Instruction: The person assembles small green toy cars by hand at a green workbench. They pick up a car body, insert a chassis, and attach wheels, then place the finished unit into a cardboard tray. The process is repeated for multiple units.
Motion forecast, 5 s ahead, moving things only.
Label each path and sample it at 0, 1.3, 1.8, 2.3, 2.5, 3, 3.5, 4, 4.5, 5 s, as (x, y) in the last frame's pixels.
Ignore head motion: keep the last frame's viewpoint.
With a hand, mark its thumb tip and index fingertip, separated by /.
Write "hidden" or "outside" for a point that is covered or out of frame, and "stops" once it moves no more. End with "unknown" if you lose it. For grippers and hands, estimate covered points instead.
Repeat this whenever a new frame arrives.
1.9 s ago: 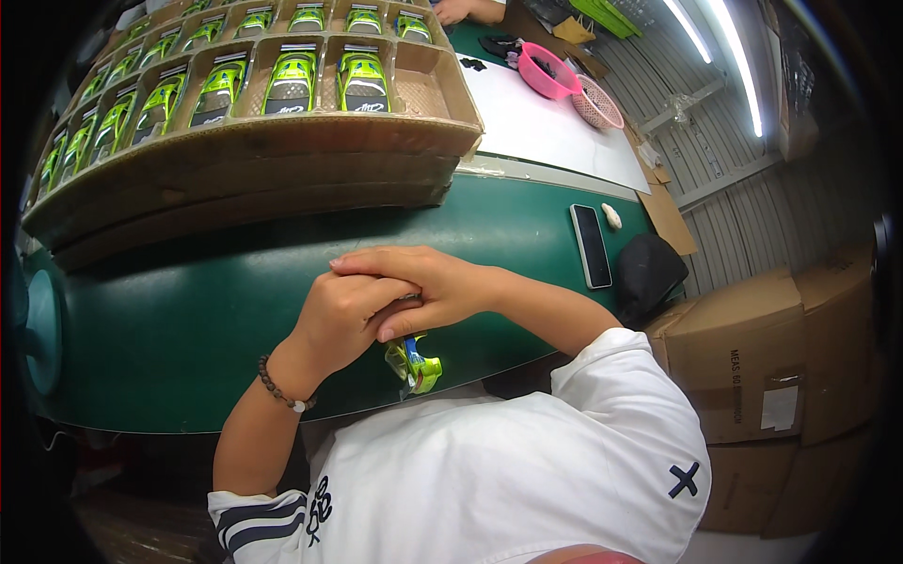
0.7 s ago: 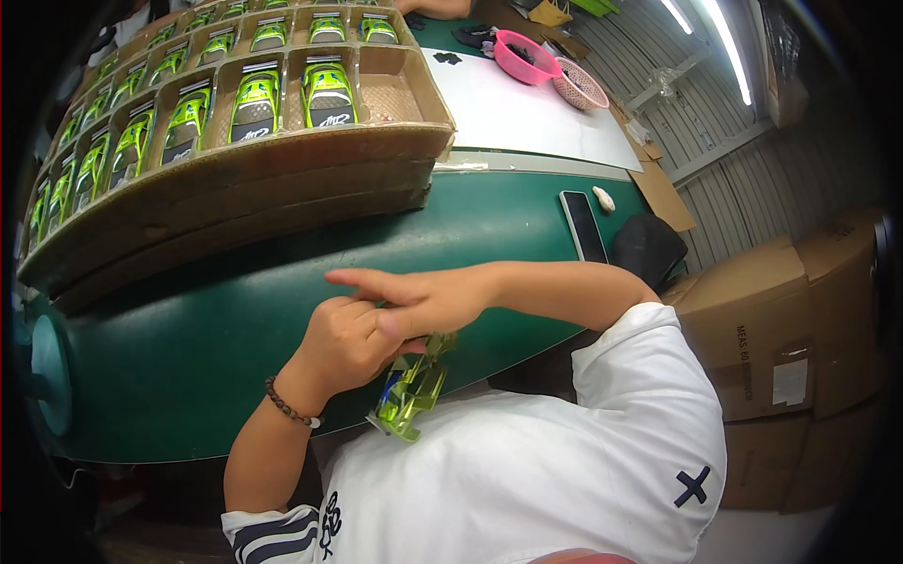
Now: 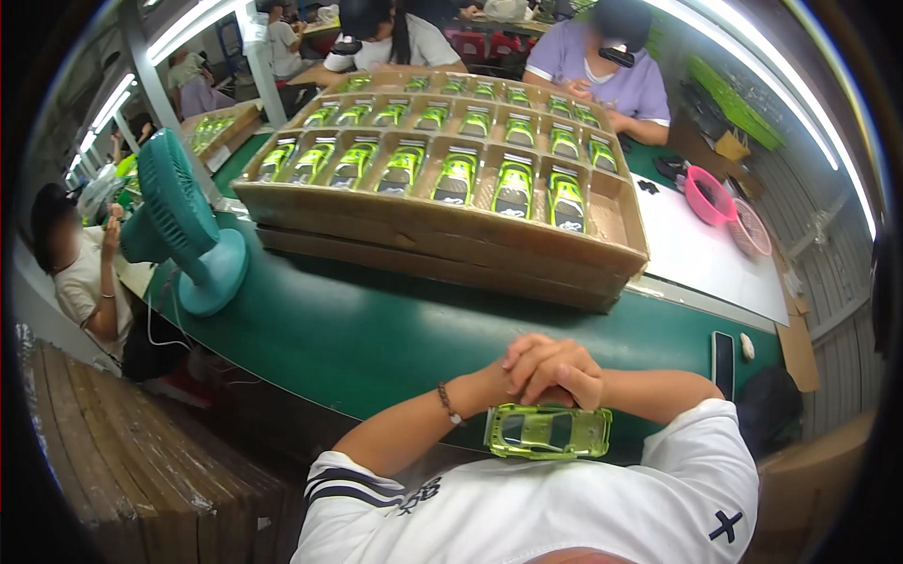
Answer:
green toy car body: (547, 431) (573, 463) (568, 464) (553, 378) (558, 380) (547, 369) (536, 336) (530, 321) stops
left hand: (563, 384)/(572, 368) (581, 429)/(583, 408) (583, 437)/(576, 417) (562, 350)/(548, 338) (556, 365)/(545, 344) (521, 315)/(580, 347) (509, 308)/(545, 314) (527, 360)/(540, 295) (533, 349)/(540, 289) (527, 350)/(535, 290)
right hand: (558, 372)/(533, 400) (576, 394)/(536, 412) (568, 380)/(532, 406) (599, 318)/(566, 323) (593, 334)/(575, 332) (617, 320)/(616, 291) (627, 196)/(628, 192) (623, 185)/(631, 184) (683, 247)/(673, 235) (676, 261)/(668, 257)

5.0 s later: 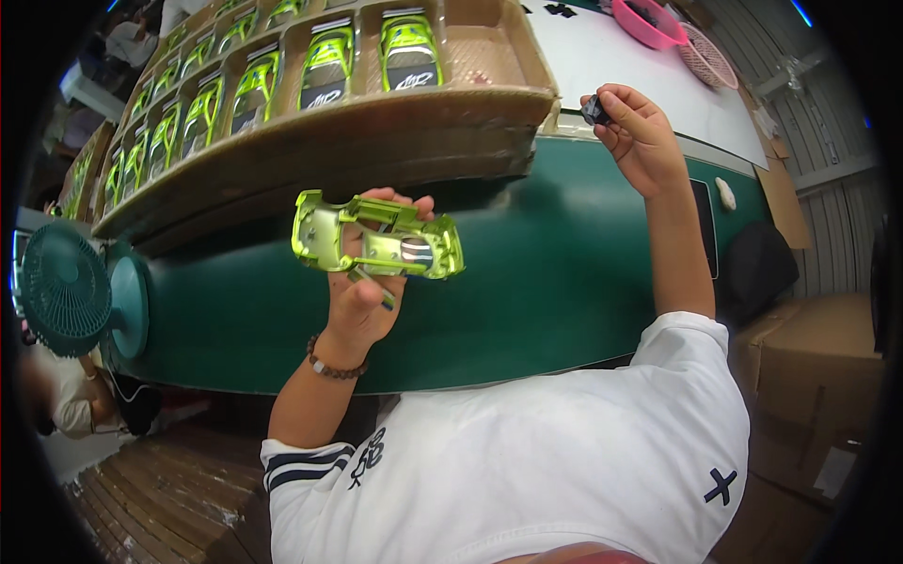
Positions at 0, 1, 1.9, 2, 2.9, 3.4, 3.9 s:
green toy car body: (378, 237) (384, 230) (400, 242) (404, 243) (417, 239) (465, 288) (480, 299)
small black plastic part: (594, 110) (613, 24) (402, 215) (404, 217) (414, 222) hidden hidden
left hand: (364, 299)/(385, 187) (407, 297)/(388, 186) (464, 308)/(413, 195) (468, 306)/(418, 198) (475, 291)/(428, 202) (428, 249)/(454, 253) (460, 275)/(453, 269)
right hand: (605, 92)/(593, 89) (625, 37)/(612, 19) (428, 216)/(425, 203) (429, 216)/(426, 204) (431, 211)/(442, 192) (482, 258)/(479, 247) (484, 278)/(503, 273)

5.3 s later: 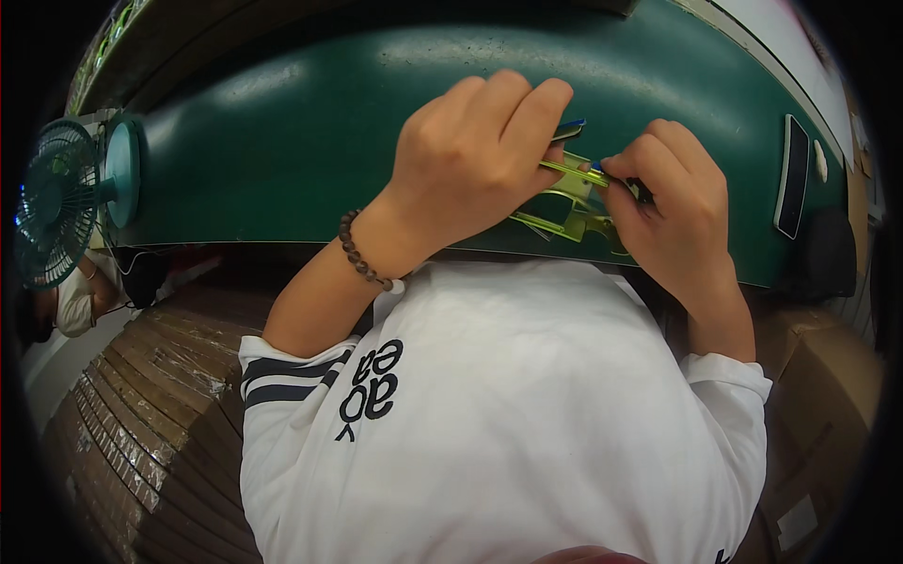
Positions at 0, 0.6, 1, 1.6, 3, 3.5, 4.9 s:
green toy car body: (571, 195) (567, 87) (583, 104) (577, 132) (565, 165) (624, 173) (545, 140)
left hand: (534, 137)/(561, 86) (532, 196)/(549, 166) (562, 245)/(539, 157) (595, 281)/(520, 187) (405, 134)/(499, 166) (569, 264)/(528, 64) (522, 192)/(488, 46)
right hand: (614, 174)/(624, 175) (583, 187)/(589, 175) (523, 190)/(557, 186) (502, 176)/(595, 159) (466, 192)/(656, 113) (566, 271)/(754, 139) (580, 192)/(628, 112)

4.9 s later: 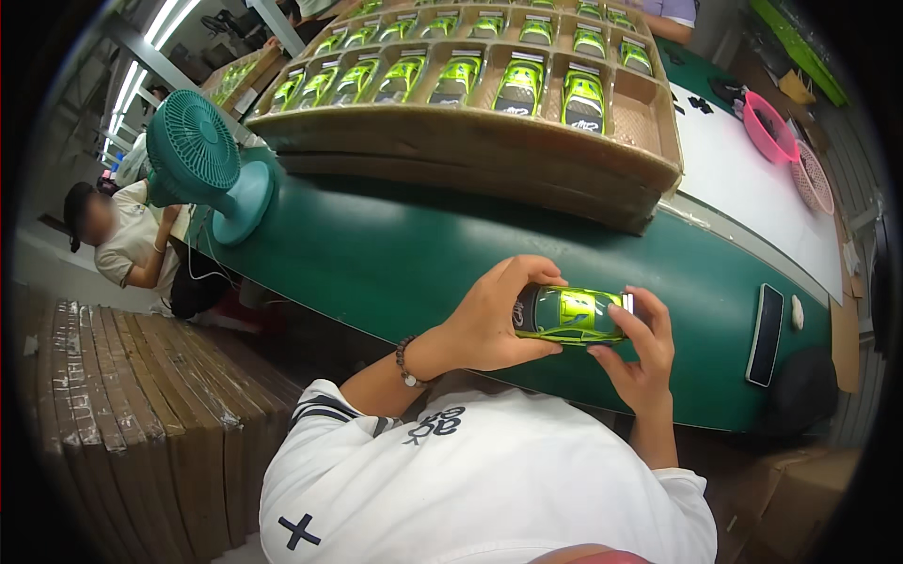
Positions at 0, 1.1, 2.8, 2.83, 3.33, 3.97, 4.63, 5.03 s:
green toy car body: (571, 314) (642, 127) (642, 127) (642, 127) hidden hidden hidden hidden
green toy car body: (583, 102) (584, 92) (569, 257) (567, 257) (571, 266) (557, 261) (577, 282) (572, 281)
small black plastic part: hidden hidden (623, 306) (613, 307) (611, 275) (582, 294) (574, 300) (580, 265)
left hand: (553, 345)/(553, 257) (600, 108)/(584, 87) (574, 301)/(581, 212) (577, 302)/(581, 215) (585, 323)/(590, 237) (535, 199)/(594, 238) (578, 261)/(590, 260) (566, 237)/(594, 261)
right hand: (588, 350)/(620, 300) (671, 141)/(675, 154) (652, 286)/(653, 275) (634, 294)/(636, 283) (615, 279)/(619, 265) (598, 307)/(593, 295) (597, 302)/(587, 290) (598, 276)/(599, 261)

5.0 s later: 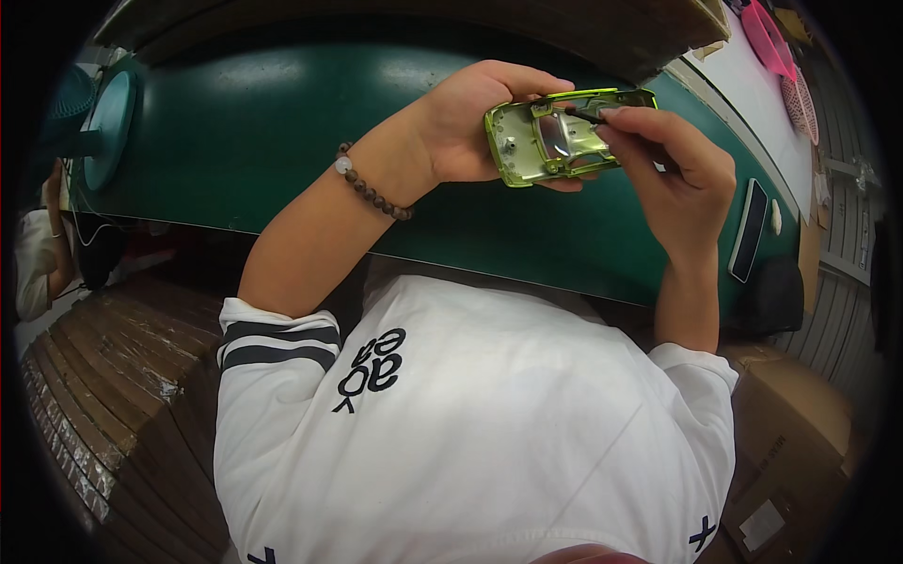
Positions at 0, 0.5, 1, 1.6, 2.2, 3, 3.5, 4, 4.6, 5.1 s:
green toy car body: (567, 137) (561, 126) (562, 135) (554, 147) (540, 152) (543, 150) (562, 161) (563, 171) (563, 172) (563, 196)
small black plastic part: (583, 116) (581, 121) (570, 109) (555, 119) (547, 126) (549, 126) hidden hidden hidden hidden
left hand: (558, 75)/(596, 113) (552, 73)/(594, 107) (557, 84)/(595, 119) (557, 95)/(585, 121) (553, 100)/(575, 126) (555, 97)/(577, 125) (556, 127)/(551, 123) (556, 139)/(552, 131) (554, 139)/(550, 131) (545, 148)/(553, 130)
right hand: (607, 135)/(613, 116) (611, 130)/(610, 123) (599, 121)/(594, 106) (586, 122)/(581, 114) (580, 136)/(567, 124) (573, 123)/(582, 109) (584, 145)/(597, 144) (581, 152)/(595, 151) (580, 151)/(592, 143) (595, 169)/(593, 141)

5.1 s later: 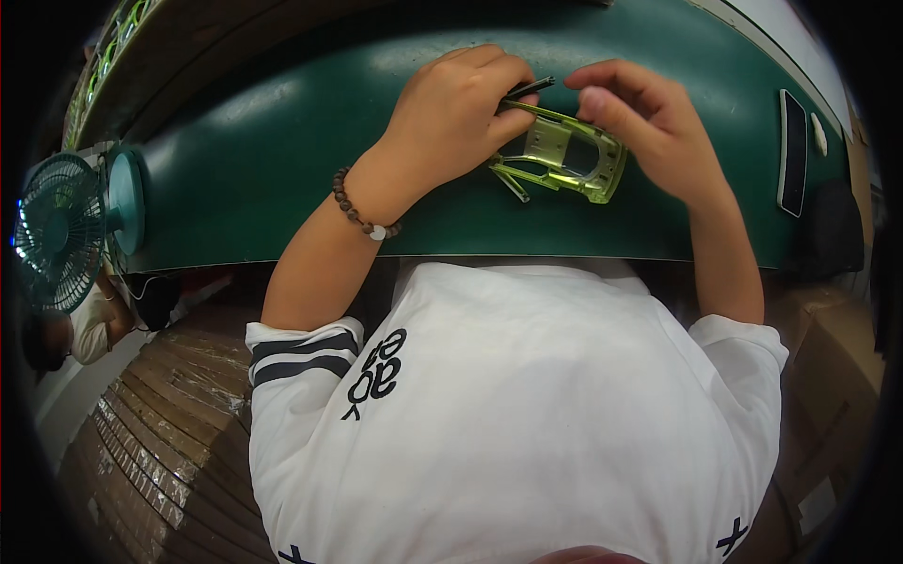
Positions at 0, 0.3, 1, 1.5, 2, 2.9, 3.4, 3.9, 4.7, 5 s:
green toy car body: (556, 149) (581, 157) (563, 103) (576, 110) (580, 115) (581, 111) (573, 107) (557, 93) (549, 81) (553, 83)
left hand: (520, 102)/(522, 80) (544, 129)/(545, 102) (525, 139)/(528, 123) (530, 167)/(542, 145) (547, 158)/(554, 141) (552, 164)/(573, 75) (538, 158)/(559, 51) (532, 132)/(529, 41) (527, 110)/(526, 60) (528, 115)/(524, 63)
right hand: (576, 111)/(570, 80) (569, 103)/(549, 81) (592, 121)/(559, 69) (602, 179)/(610, 147) (581, 186)/(583, 165) (568, 177)/(581, 162) (567, 171)/(579, 156) unknown

